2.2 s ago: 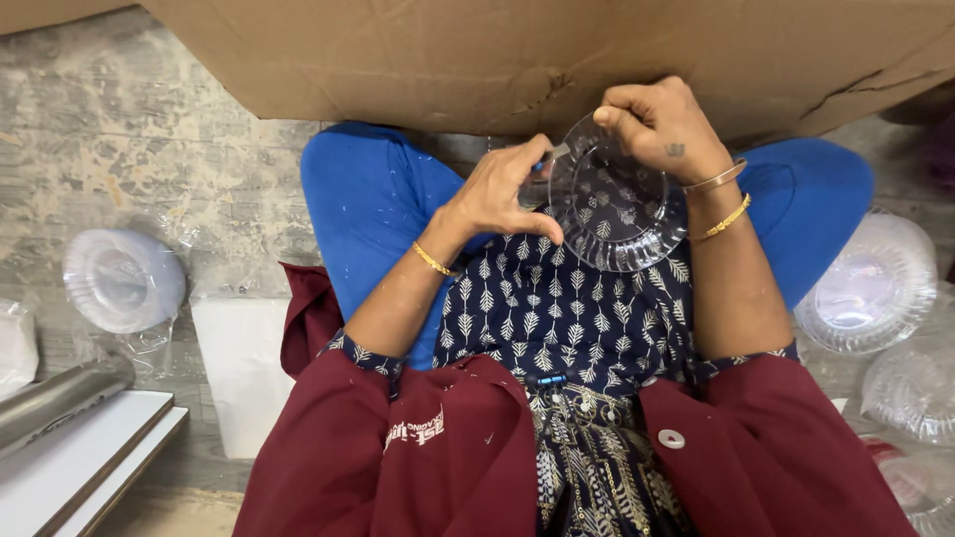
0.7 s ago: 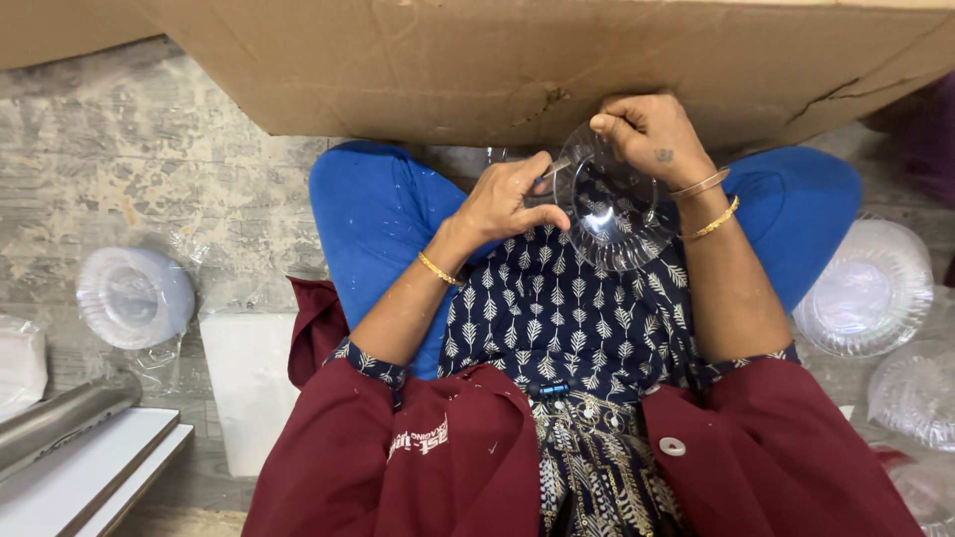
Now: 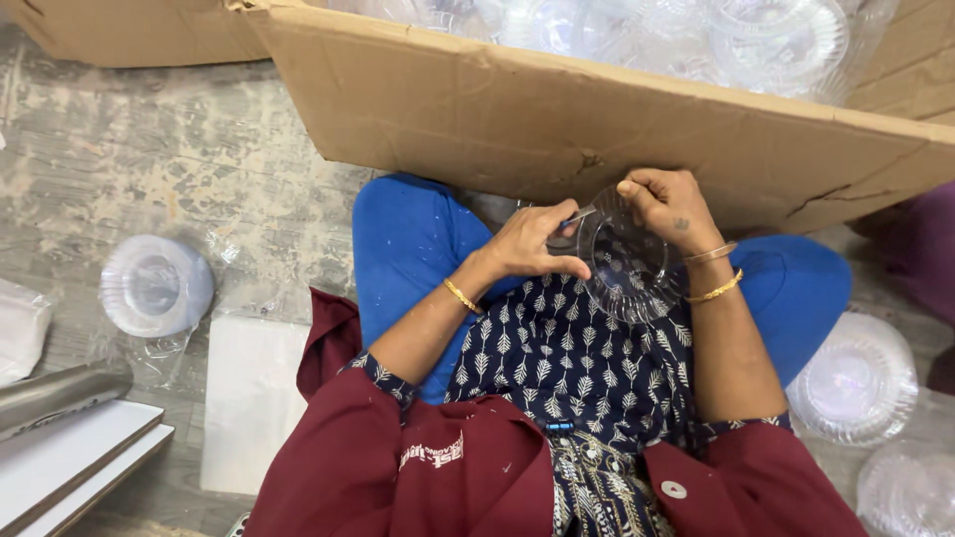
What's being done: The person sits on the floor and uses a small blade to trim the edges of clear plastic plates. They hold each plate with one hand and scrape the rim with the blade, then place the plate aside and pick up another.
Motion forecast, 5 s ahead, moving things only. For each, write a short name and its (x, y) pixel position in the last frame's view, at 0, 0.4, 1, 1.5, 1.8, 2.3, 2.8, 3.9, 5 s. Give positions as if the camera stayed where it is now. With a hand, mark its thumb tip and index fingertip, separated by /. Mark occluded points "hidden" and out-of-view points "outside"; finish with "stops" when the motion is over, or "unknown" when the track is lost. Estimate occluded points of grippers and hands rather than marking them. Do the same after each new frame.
clear plastic plate: (630, 254) (640, 242) (645, 253) (642, 244) (646, 241) (651, 234) (622, 242) (646, 265) (650, 235)
small blue-handled blade: (571, 221) (576, 228) (582, 227) (576, 209) (590, 208) (580, 220) (572, 197) (595, 215) (586, 213)
left hand: (588, 279)/(560, 230) (595, 260)/(569, 239) (596, 249)/(568, 234) (594, 272)/(568, 219) (607, 271)/(580, 218) (607, 250)/(579, 225) (589, 202)/(585, 209) (597, 280)/(587, 227) (607, 227)/(583, 225)
right hand: (623, 184)/(627, 201) (641, 175)/(646, 193) (638, 183)/(641, 197) (640, 174)/(647, 194) (644, 171)/(647, 187) (654, 165)/(657, 171) (619, 183)/(620, 177) (618, 200)/(631, 210) (635, 169)/(640, 184)

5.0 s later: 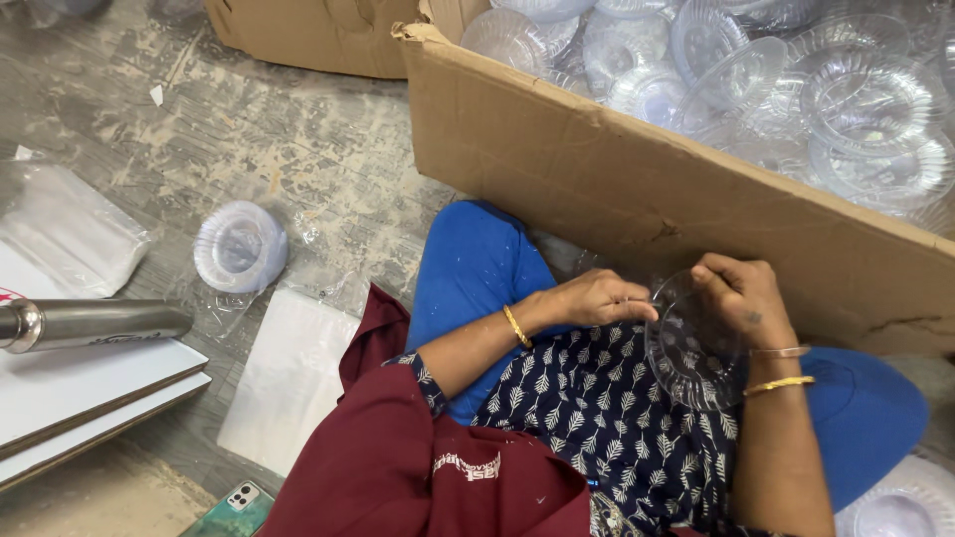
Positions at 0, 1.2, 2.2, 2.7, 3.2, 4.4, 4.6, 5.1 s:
small blue-handled blade: (634, 301) (645, 284) (640, 278) (639, 272) (641, 280) (645, 295) (639, 283) (651, 293)
left hand: (653, 320)/(629, 312) (646, 336)/(637, 294) (649, 320)/(629, 288) (650, 313)/(631, 286) (644, 337)/(631, 291) (651, 328)/(625, 307) (646, 329)/(624, 297) (659, 326)/(634, 302)
right hand: (694, 271)/(696, 286) (690, 271)/(696, 284) (692, 264)/(696, 280) (695, 258)/(700, 276) (695, 262)/(698, 276) (703, 260)/(705, 267) stops

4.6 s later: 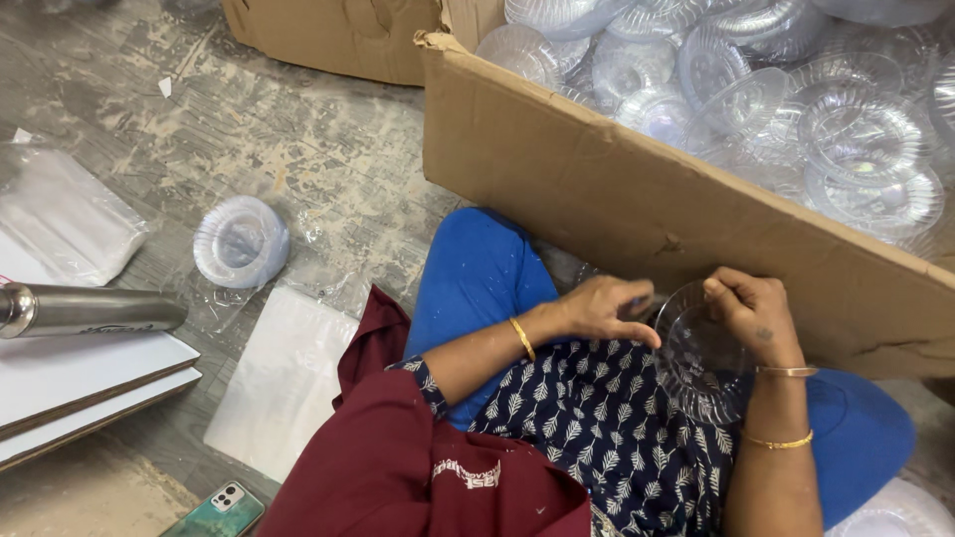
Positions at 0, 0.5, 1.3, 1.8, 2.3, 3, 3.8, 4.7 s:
clear plastic plate: (704, 352) (714, 353) (704, 353) (719, 347) (719, 339) (716, 361) (704, 366) (704, 353)
small blue-handled blade: (646, 301) (657, 312) (654, 309) (652, 322) (654, 291) (657, 304) (652, 318) (655, 303)
left hand: (653, 347)/(630, 314) (665, 344)/(640, 320) (666, 359)/(644, 314) (669, 352)/(641, 329) (665, 359)/(650, 298) (655, 356)/(640, 308) (651, 366)/(635, 319) (654, 373)/(647, 309)
right hand: (707, 282)/(709, 296) (712, 282)/(712, 295) (712, 282)/(716, 297) (725, 278)/(726, 282) (729, 274)/(729, 284) (706, 291)/(707, 300) (698, 300)/(702, 307) (708, 287)/(712, 294)

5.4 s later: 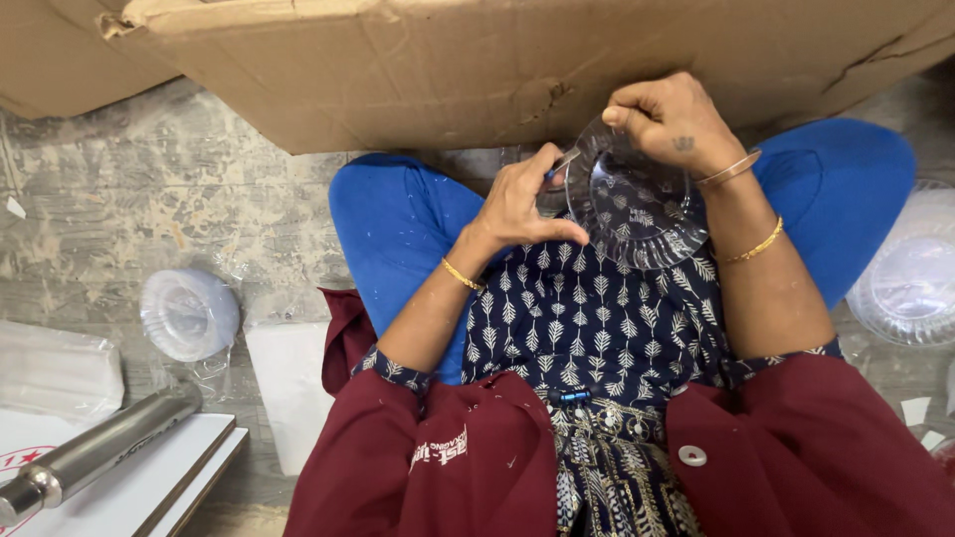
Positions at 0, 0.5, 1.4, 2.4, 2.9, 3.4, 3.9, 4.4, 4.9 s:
clear plastic plate: (636, 191) (642, 180) (638, 185) (634, 179) (640, 172) (641, 170) (644, 172) (643, 176) (636, 181)
small blue-handled blade: (557, 169) (559, 190) (559, 170) (553, 167) stops
left hand: (588, 244)/(556, 175) (593, 224)/(558, 196) (597, 234)/(558, 174) (592, 221)/(552, 179) (584, 207)/(546, 171) (581, 210)/(552, 170) (588, 212)/(549, 183) (585, 211)/(548, 178) (589, 231)/(549, 172)
right hand: (610, 114)/(617, 118) (621, 103)/(624, 104) (613, 106)/(621, 112) (610, 100)/(616, 108) (623, 90)/(627, 94) (617, 91)/(621, 105) stops

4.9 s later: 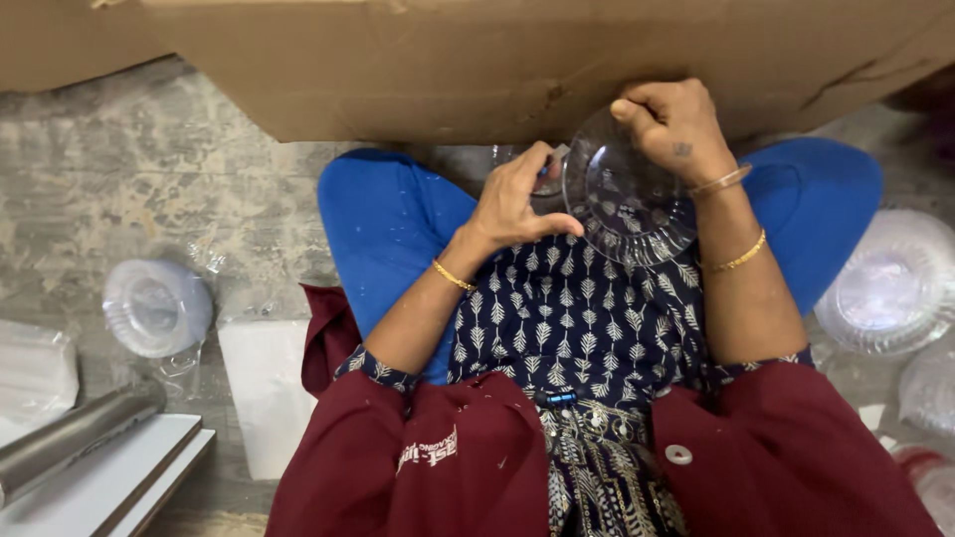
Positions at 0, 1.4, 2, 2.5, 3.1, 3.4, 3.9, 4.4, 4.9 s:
small blue-handled blade: (549, 163) (558, 175) (566, 183) (551, 179) (568, 184) (569, 195) (559, 184) (559, 180) (570, 189)
left hand: (585, 232)/(547, 173) (586, 228)/(546, 193) (600, 256)/(555, 200) (590, 231)/(546, 189) (592, 215)/(558, 198) (593, 219)/(562, 206) (601, 256)/(561, 186) (587, 212)/(562, 182) (588, 213)/(560, 199)
right hand: (618, 104)/(622, 106) (629, 106)/(637, 126) (638, 111)/(644, 131) (644, 97)/(644, 120) stops

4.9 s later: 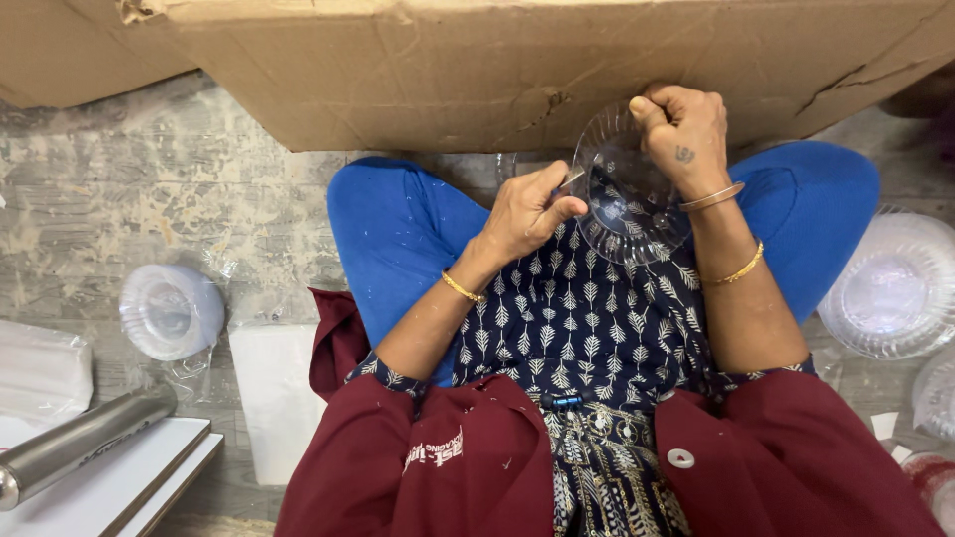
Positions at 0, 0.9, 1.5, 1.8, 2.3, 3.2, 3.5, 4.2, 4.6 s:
clear plastic plate: (631, 183) (635, 182) (633, 186) (635, 182) (591, 190) (914, 342) (851, 322) (886, 319) hidden
small blue-handled blade: (566, 183) (562, 177) (551, 174) (569, 197) (497, 191) (423, 214) (425, 213) (457, 185) (456, 154)
left hand: (584, 206)/(557, 194) (604, 257)/(556, 190) (595, 241)/(550, 184) (599, 228)/(557, 210) (532, 189)/(516, 172) (449, 200)/(448, 196) (453, 196)/(452, 193) (484, 174)/(481, 171) (476, 151)/(474, 151)
right hand: (636, 98)/(639, 118) (641, 99)/(644, 111) (643, 103)/(645, 114) (650, 99)/(647, 108) (639, 117)/(629, 135) outside (884, 293)/(952, 287) (905, 113)/outside outside

